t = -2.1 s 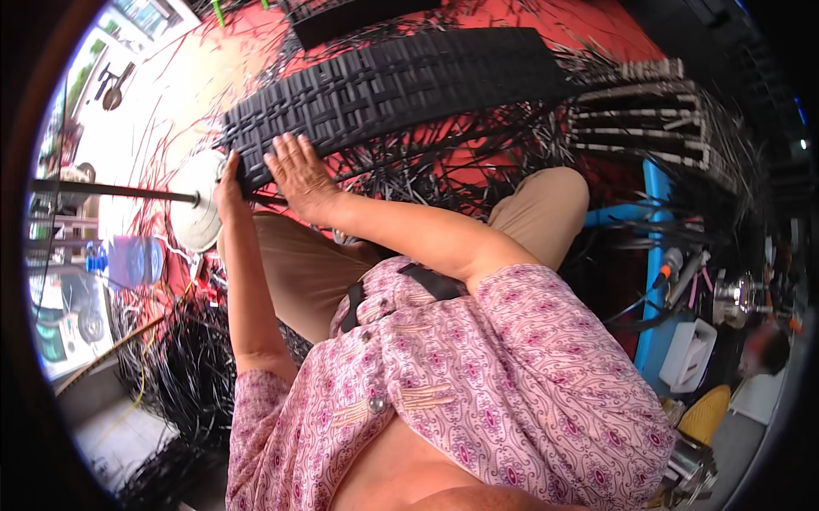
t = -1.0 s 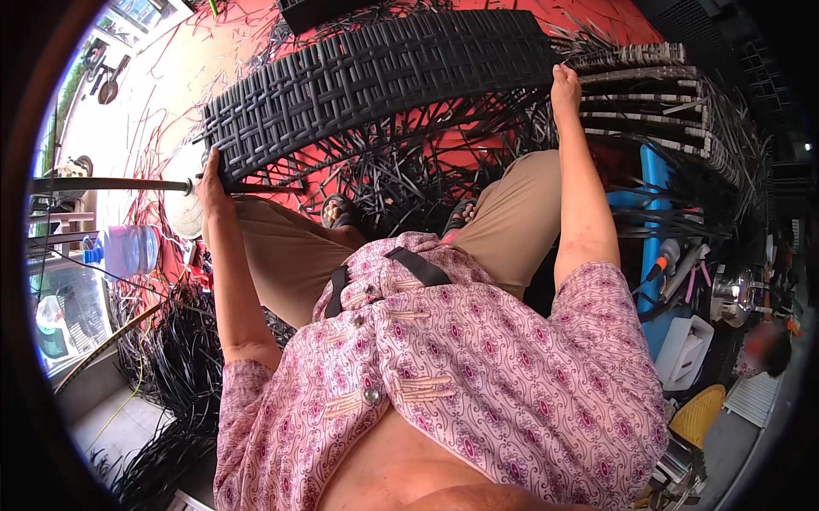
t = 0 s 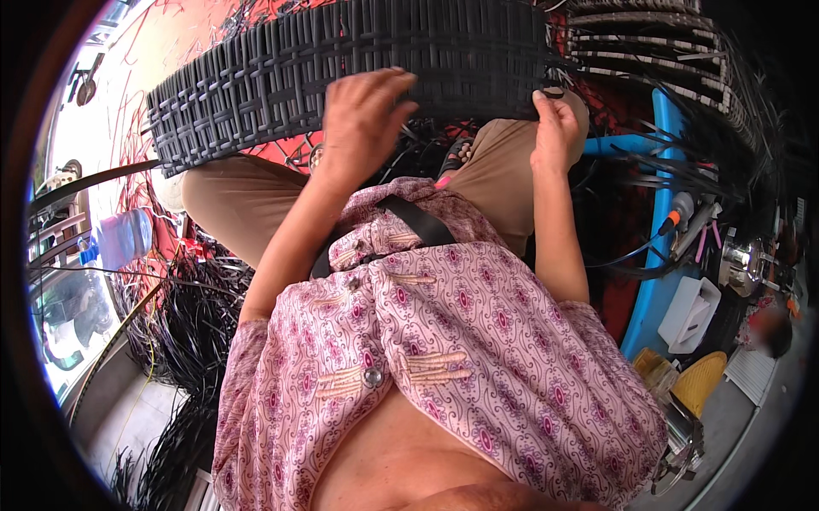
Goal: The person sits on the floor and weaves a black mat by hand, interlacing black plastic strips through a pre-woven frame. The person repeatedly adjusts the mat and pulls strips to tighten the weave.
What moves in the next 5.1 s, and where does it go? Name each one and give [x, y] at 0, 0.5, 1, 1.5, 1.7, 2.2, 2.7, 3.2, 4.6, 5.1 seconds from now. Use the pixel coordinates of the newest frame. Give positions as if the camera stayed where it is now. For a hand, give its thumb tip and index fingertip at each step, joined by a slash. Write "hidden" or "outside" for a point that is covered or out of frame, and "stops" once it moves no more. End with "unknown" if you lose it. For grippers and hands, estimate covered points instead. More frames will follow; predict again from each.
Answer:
black woven mat panel: [348, 59] [348, 63] [333, 59] [306, 62] [303, 66] [290, 72] [292, 75] [296, 72] [351, 54] [356, 51]
left hand: [407, 106]/[410, 76] [449, 141]/[461, 93] [426, 123]/[404, 78] [374, 142]/[349, 94] [351, 126]/[319, 83] [296, 135]/[260, 105] [220, 134]/[189, 128] [295, 141]/[267, 104] [426, 124]/[420, 67] [425, 118]/[414, 59]
right hand: [539, 92]/[539, 98] [483, 106]/[492, 84] [474, 90]/[489, 68] [483, 91]/[494, 71] [487, 92]/[496, 72] [491, 92]/[499, 71] [493, 95]/[501, 73] [492, 92]/[499, 72] [476, 93]/[485, 70] [468, 84]/[480, 64]

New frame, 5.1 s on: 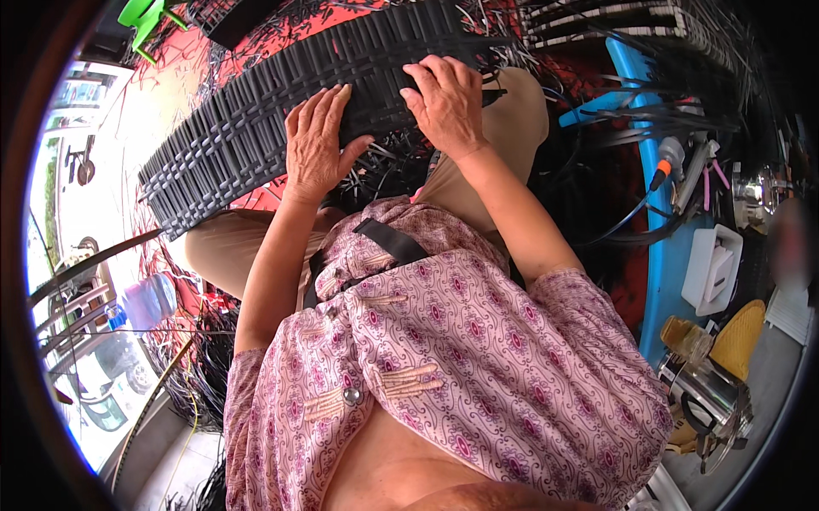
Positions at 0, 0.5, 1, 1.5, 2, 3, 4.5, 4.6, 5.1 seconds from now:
black woven mat panel: [292, 95] [299, 93] [296, 105] [272, 104] [260, 115] [303, 114] [342, 65] [340, 66] [335, 68]
left hand: [372, 137]/[345, 85] [366, 133]/[337, 84] [366, 142]/[349, 100] [345, 158]/[326, 118] [192, 187]/[173, 179] [181, 184]/[169, 176] [395, 119]/[360, 73] unknown
right hand: [405, 92]/[408, 70] [448, 83]/[451, 60] [411, 128]/[399, 93] [421, 117]/[412, 92] [452, 114]/[446, 85] [445, 124]/[441, 95] [543, 139]/[552, 132] [543, 139]/[549, 133] [536, 131]/[540, 135]

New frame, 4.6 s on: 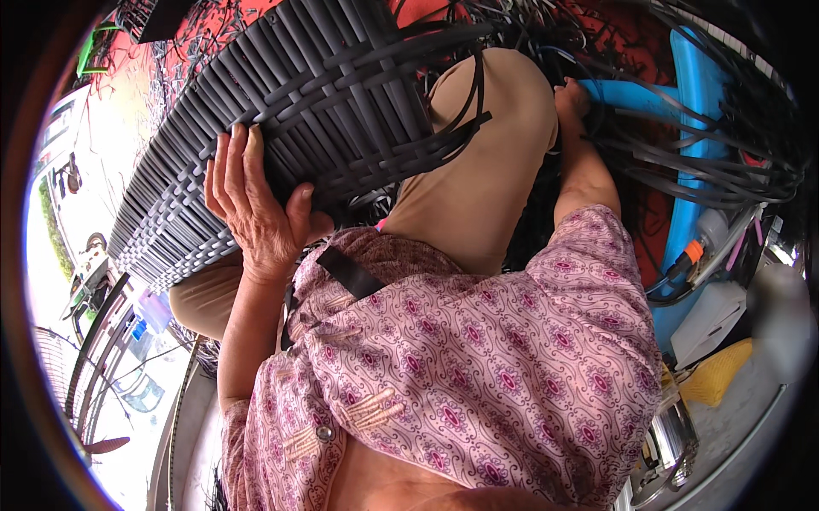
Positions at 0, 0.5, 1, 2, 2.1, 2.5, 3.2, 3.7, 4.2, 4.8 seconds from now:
black woven mat panel: [215, 136] [212, 140] [207, 185] [206, 200] [206, 204] [202, 226] [209, 235] [213, 221] stops
black plastic strip: hidden hidden hidden [376, 134] [375, 140] [334, 232] [351, 252] [357, 247] [358, 244] [355, 231]
right hand: [557, 85]/[566, 77] [548, 79]/[554, 83] [560, 81]/[565, 85] [385, 154]/[382, 156] [388, 159]/[386, 156] [375, 246]/[384, 249] [374, 260]/[383, 254] [377, 261]/[392, 251] [369, 253]/[368, 235] [365, 235]/[368, 223]

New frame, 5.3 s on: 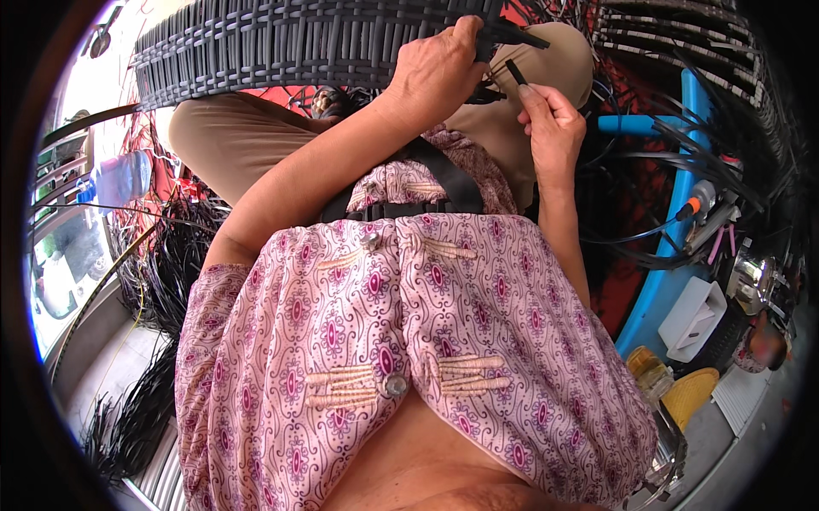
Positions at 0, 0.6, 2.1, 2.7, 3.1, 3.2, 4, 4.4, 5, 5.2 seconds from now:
black woven mat panel: [314, 33] [309, 32] [311, 37] [301, 37] [307, 37] [308, 37] [309, 35] [308, 36] [289, 32] [275, 31]
black plastic strip: [518, 77] [497, 65] [482, 76] [452, 23] [475, 33] [474, 35] [455, 54] [448, 49] [441, 57] [440, 52]
left hand: [482, 65]/[475, 24] [466, 58]/[451, 7] [414, 39]/[413, 6] [427, 15]/outside [437, 40]/[429, 8] [443, 50]/[430, 16] [436, 46]/outside [433, 50]/[419, 3] [426, 63]/[421, 13] [427, 66]/[424, 18]
right hand: [523, 88]/[518, 88] [501, 72]/[497, 80] [484, 64]/[489, 66] [458, 32]/[462, 17] [482, 32]/[473, 30] [482, 32]/[473, 31] [455, 43]/[459, 40] [448, 47]/[449, 46] [447, 58]/[459, 67] [446, 63]/[453, 63]

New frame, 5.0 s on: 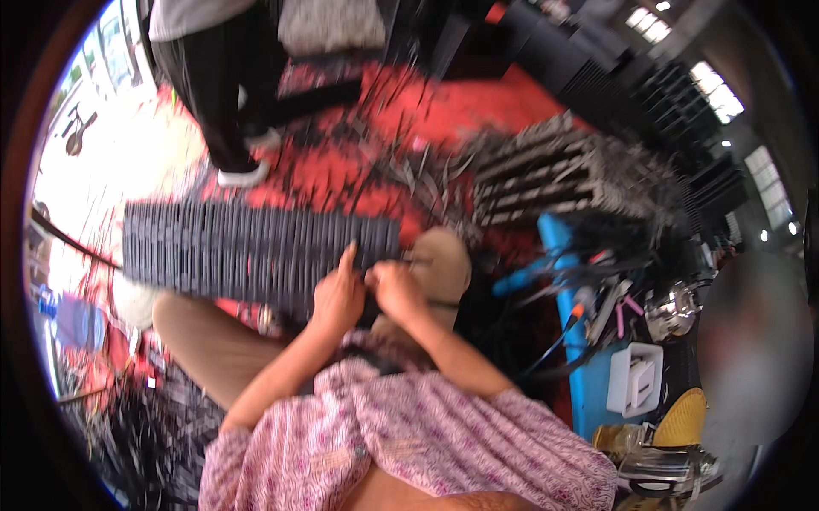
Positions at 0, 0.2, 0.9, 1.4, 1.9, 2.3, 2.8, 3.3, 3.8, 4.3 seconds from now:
black woven mat panel: [262, 253] [253, 250] [254, 253] [260, 261] [257, 275] [263, 267] stops
black plastic strip: [363, 275] [362, 271] [364, 277] [361, 275] [338, 278] [367, 270] [358, 275] [355, 277] [354, 280] [351, 284]
left hand: [355, 281]/[347, 243] [355, 283]/[350, 247] [357, 283]/[351, 257] [352, 279]/[345, 261] [328, 275]/[324, 251] [335, 279]/[325, 258] [342, 280]/[325, 253] stops
right hand: [367, 275]/[376, 280] [367, 279]/[372, 278] [366, 285]/[374, 270] [375, 296]/[378, 272] [343, 282]/[341, 270] [372, 260]/[367, 259] [360, 271]/[359, 270] [359, 275]/[359, 274] [358, 277]/[361, 274] [354, 280]/[357, 282]

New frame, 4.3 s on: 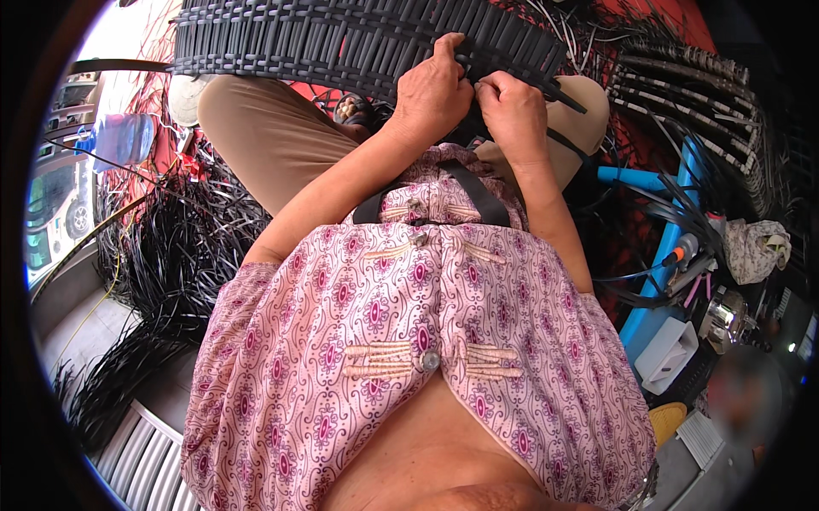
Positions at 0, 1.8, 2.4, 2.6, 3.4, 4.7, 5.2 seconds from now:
black plastic strip: [475, 84] [457, 60] [444, 67] [445, 68] [436, 67] [395, 37] [419, 49]
left hand: [461, 80]/[454, 38] [432, 66]/[419, 33] [429, 62]/[417, 32] [433, 65]/[419, 31] [427, 66]/[409, 20] [375, 32]/outside [397, 55]/[380, 24]
right hand: [481, 81]/[482, 85] [469, 53]/[462, 55] [450, 63]/[449, 70] [452, 62]/[451, 69] [440, 61]/[445, 65] [399, 44]/[399, 42] [422, 44]/[421, 50]

